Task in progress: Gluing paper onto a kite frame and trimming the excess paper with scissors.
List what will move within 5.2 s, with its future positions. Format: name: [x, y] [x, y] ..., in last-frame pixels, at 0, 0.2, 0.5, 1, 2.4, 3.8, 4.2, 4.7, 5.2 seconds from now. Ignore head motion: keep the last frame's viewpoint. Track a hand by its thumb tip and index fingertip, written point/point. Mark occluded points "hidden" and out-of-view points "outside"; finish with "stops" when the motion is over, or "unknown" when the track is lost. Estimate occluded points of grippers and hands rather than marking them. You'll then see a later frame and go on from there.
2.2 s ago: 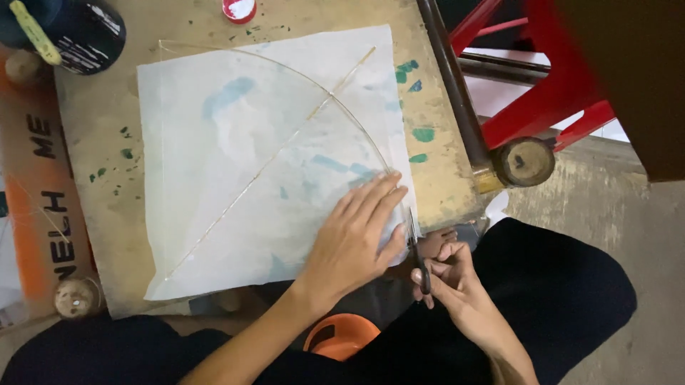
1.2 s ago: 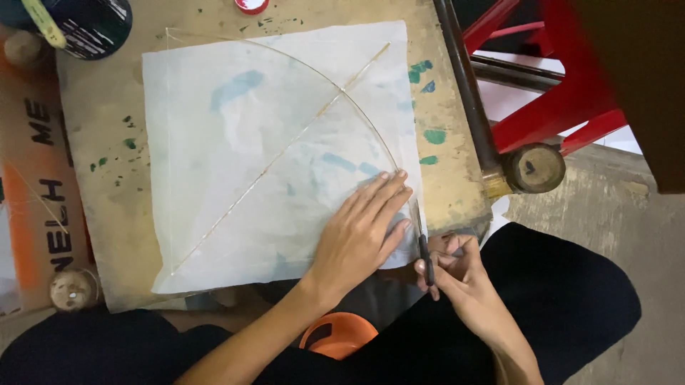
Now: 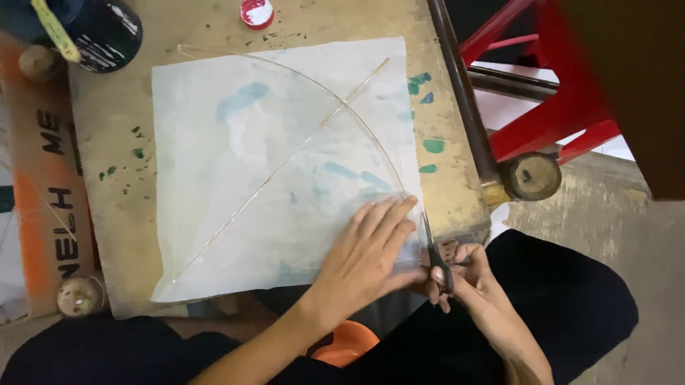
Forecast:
black scissors with pink-lined handles: [433, 252] [433, 253] [431, 251] [429, 242] [420, 234] [423, 230] [421, 234] [417, 231] [417, 229]
left hand: [429, 277]/[410, 225] [390, 251]/[408, 233] [399, 261]/[409, 244] [405, 268]/[409, 246] [407, 211]/[406, 165] [405, 214]/[407, 167] [396, 208]/[405, 167] stops
right hand: [440, 267]/[455, 265] [437, 270]/[455, 264] [436, 267]/[452, 263] [431, 257]/[448, 251] [427, 245]/[450, 251] [422, 244]/[447, 244] stops

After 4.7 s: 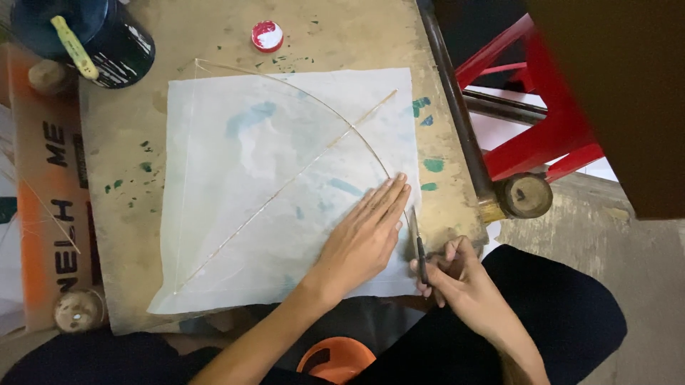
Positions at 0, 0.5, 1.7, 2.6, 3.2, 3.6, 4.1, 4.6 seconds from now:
black scissors with pink-lined handles: [418, 246] [418, 244] [420, 243] [430, 243] [450, 264] [445, 247] [465, 219] [486, 142]
left hand: [398, 224]/[410, 186] [397, 224]/[411, 186] [397, 224]/[411, 187] [433, 225]/[434, 205] [443, 228]/[444, 222] [440, 215]/[440, 205] [432, 200]/[424, 199] [392, 101]/[397, 95]
right hand: [420, 262]/[448, 261] [424, 261]/[449, 261] [426, 257]/[452, 258] [420, 275]/[446, 251] [464, 295]/[468, 267] [473, 294]/[442, 261] [576, 254]/[506, 191] [465, 121]/[467, 124]

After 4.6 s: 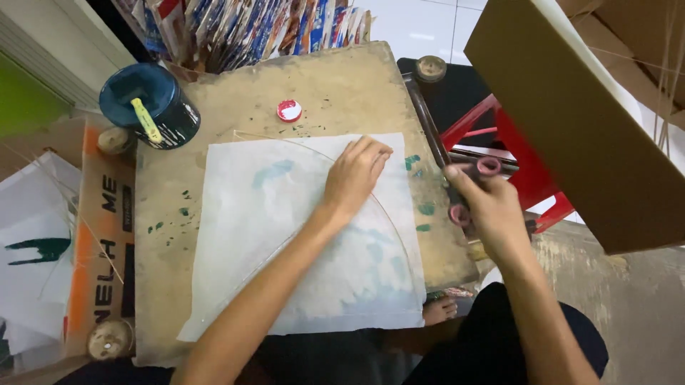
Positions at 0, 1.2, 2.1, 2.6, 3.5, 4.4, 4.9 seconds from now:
black scissors with pink-lined handles: [460, 187] [414, 126] [409, 124] [411, 122] [414, 120] [404, 133] [401, 130]
left hand: [387, 157]/[390, 153] [387, 151]/[388, 142] [392, 154]/[390, 144] [395, 161]/[389, 145] [395, 160]/[389, 143] [394, 167]/[389, 135] [395, 164]/[389, 135]
right hand: [442, 171]/[445, 174] [400, 136]/[406, 138] [398, 132]/[405, 138] [398, 142]/[406, 140] [406, 135]/[409, 142] [396, 141]/[405, 138] [396, 138]/[404, 137]

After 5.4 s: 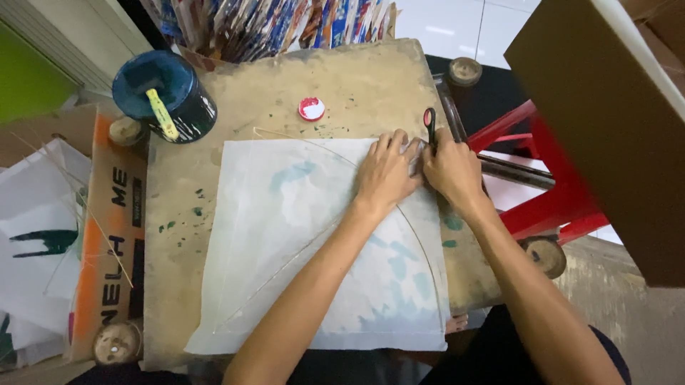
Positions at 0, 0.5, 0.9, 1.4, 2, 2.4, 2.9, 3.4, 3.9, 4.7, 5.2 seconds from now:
black scissors with pink-lined handles: [431, 139] [433, 137] [436, 137] [434, 139] [439, 138] [435, 143] [437, 144] [437, 148] [438, 148] [436, 158] [438, 166]
left hand: [425, 174]/[418, 142] [426, 178]/[420, 142] [427, 176]/[419, 142] [427, 172]/[420, 144] [424, 172]/[422, 143] [422, 178]/[421, 145] [426, 186]/[423, 143] [428, 190]/[422, 140] stops
right hand: [425, 148]/[434, 146] [428, 146]/[435, 145] [431, 147]/[437, 145] [430, 151]/[437, 145] [430, 151]/[436, 144] [429, 155]/[435, 150] [432, 157]/[437, 151] [428, 160]/[436, 156] [429, 160]/[434, 158] [425, 173]/[434, 170] [431, 180]/[436, 175]

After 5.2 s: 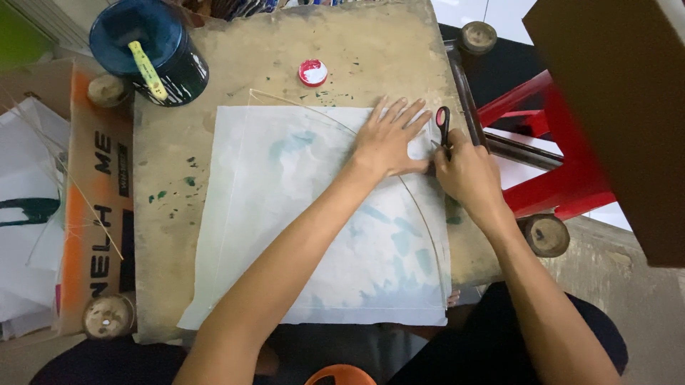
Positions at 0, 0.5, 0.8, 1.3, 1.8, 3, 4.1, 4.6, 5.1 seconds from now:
black scissors with pink-lined handles: [444, 138] [446, 144] [448, 141] [463, 121] [473, 108] [463, 81] [487, 156] [485, 196] [506, 239]
left hand: [430, 166]/[431, 112] [431, 166]/[430, 112] [432, 166]/[430, 113] [433, 165]/[426, 110] [423, 125]/[420, 96] [423, 103]/[423, 99] [470, 138]/[473, 143] [478, 180]/[481, 184] [455, 226]/[452, 224]
right hand: [437, 153]/[442, 148] [437, 160]/[443, 157] [439, 156]/[445, 154] [453, 138]/[457, 135] [456, 122]/[457, 131] [442, 106]/[455, 98] [506, 152]/[477, 142] [498, 225]/[467, 211] [484, 268]/[462, 260]

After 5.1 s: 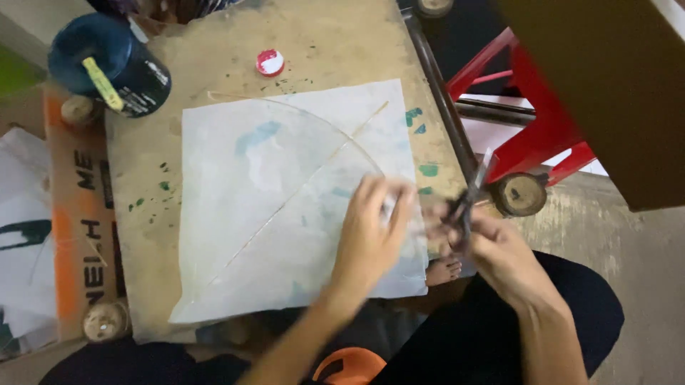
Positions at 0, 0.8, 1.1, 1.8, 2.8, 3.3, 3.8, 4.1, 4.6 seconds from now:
black scissors with pink-lined handles: [468, 201] [435, 263] [431, 245] [421, 229] [417, 228] [415, 227] [414, 219] [412, 211] [412, 211]
left hand: [409, 194]/[410, 193] [410, 274]/[419, 284] [409, 272]/[418, 280] [408, 276]/[416, 281] [406, 274]/[397, 260] [406, 275]/[402, 265] [406, 275]/[406, 271] stops
right hand: [447, 233]/[430, 228] [438, 275]/[435, 307] [434, 249]/[432, 288] [426, 236]/[426, 270] [411, 243]/[435, 278] [410, 243]/[431, 270] [407, 233]/[429, 269] [407, 221]/[423, 256] [406, 224]/[432, 258]

